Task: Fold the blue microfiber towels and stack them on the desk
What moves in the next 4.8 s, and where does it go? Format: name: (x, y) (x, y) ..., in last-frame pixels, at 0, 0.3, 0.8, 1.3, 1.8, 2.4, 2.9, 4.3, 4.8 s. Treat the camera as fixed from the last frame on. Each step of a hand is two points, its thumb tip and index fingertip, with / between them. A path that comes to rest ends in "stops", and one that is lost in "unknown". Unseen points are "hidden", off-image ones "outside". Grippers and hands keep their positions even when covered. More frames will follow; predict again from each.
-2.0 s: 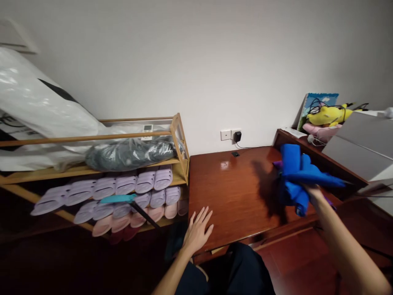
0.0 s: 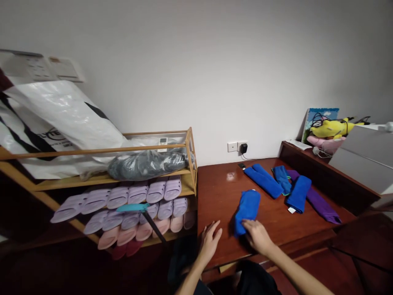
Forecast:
blue microfiber towel: (247, 211) (231, 220) (228, 230) (221, 227) (249, 225) (258, 220) (259, 222) (252, 222) (252, 222)
blue microfiber towel with white tag: (299, 193) (299, 193) (299, 193) (299, 193) (299, 193) (299, 193) (299, 193) (289, 173) (288, 173)
purple towel: (321, 205) (321, 205) (321, 205) (321, 205) (321, 205) (321, 205) (321, 205) (321, 205) (314, 191)
left hand: (220, 231)/(221, 221) (231, 245)/(229, 228) (223, 240)/(222, 244) (238, 252)/(243, 249) (211, 243)/(216, 229) (248, 226)/(248, 212) (240, 241)/(246, 222) unknown
right hand: (250, 231)/(241, 222) (238, 257)/(233, 239) (231, 237)/(228, 232) (237, 228)/(236, 228) (282, 226)/(278, 217) (260, 211)/(260, 202) (273, 198)/(272, 192) (283, 181)/(283, 180) (322, 206)/(324, 205)

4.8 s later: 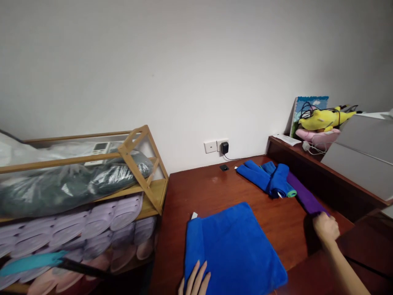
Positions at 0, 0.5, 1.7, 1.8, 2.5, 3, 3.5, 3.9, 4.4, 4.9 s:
blue microfiber towel: (232, 250) (232, 250) (232, 266) (230, 267) (233, 258) (244, 254) (242, 259) (246, 254) (243, 255) (243, 255)
purple towel: (307, 197) (300, 189) stops
right hand: (318, 217)/(320, 215) (274, 206)/(274, 199) (273, 243)/(273, 223) (274, 241)/(274, 222) (288, 237)/(285, 219) (293, 234)/(290, 216) (297, 232)/(292, 216) (280, 214)/(283, 204) (257, 246)/(257, 226) (238, 282)/(234, 255)

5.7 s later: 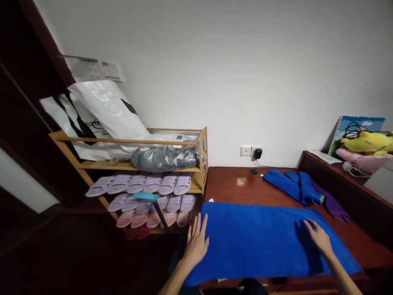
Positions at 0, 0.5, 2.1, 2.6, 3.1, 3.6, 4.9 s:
blue microfiber towel: (267, 241) (265, 233) (271, 239) (271, 239) (267, 236) (266, 235) (250, 200)
left hand: (206, 236)/(207, 216) (220, 216)/(219, 205) (208, 257)/(211, 239) (200, 247)/(206, 237) (260, 201)/(258, 196) (260, 193)/(258, 191) (210, 163)/(210, 157)
right hand: (305, 223)/(306, 222) (301, 217)/(307, 209) (305, 245)/(301, 226) (272, 243)/(270, 243) unknown

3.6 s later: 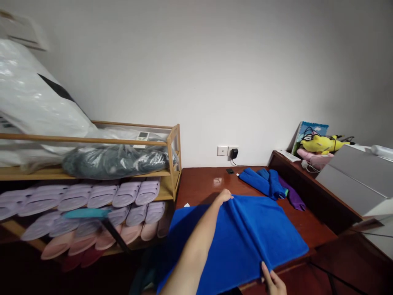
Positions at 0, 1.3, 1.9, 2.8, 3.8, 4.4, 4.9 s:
blue microfiber towel: (241, 238) (225, 209) (221, 221) (212, 224) outside (213, 246) (213, 243)
left hand: (236, 195)/(234, 193) (178, 171)/(178, 163) (172, 184)/(175, 173) (168, 187)/(167, 185) (135, 243)/(133, 234) (187, 197)/(185, 195) (191, 197)/(190, 194)
right hand: (264, 266)/(265, 280) (273, 187)/(271, 176) (271, 185)/(267, 183) (259, 191)/(261, 186) (267, 223)/(265, 213) (239, 196)/(239, 196) (231, 198)/(231, 193)

